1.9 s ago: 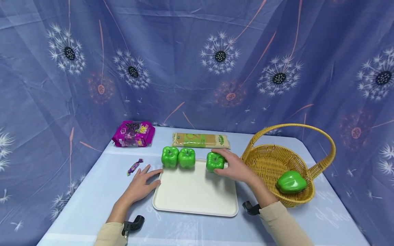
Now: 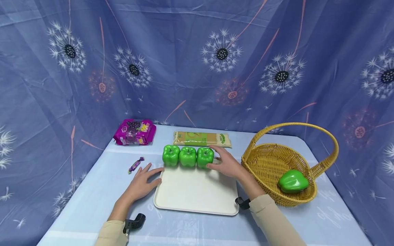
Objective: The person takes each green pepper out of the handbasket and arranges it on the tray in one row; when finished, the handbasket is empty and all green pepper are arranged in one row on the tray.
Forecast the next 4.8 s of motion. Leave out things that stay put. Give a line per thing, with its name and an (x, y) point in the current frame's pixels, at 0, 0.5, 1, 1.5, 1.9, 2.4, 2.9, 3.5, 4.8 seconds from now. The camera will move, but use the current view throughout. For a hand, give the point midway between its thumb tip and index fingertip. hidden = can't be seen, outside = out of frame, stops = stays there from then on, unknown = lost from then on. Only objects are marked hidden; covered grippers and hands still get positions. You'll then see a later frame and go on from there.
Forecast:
green bell pepper: (293, 181) (293, 181) (293, 181) (293, 181) (293, 181) (288, 170) (288, 165) (283, 168) (278, 170)
right hand: (208, 156) (216, 157) (239, 156) (261, 156) (277, 164) (283, 153) (284, 154) (280, 162) (274, 167)

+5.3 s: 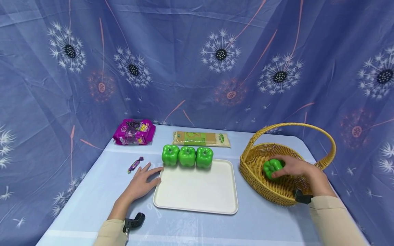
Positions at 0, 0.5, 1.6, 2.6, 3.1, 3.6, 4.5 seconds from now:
green bell pepper: (275, 169) (275, 162) (279, 161) (275, 159) (272, 157) (266, 158) (251, 162)
right hand: (273, 169) (274, 156) (277, 155) (272, 153) (269, 153) (262, 154) (247, 161)

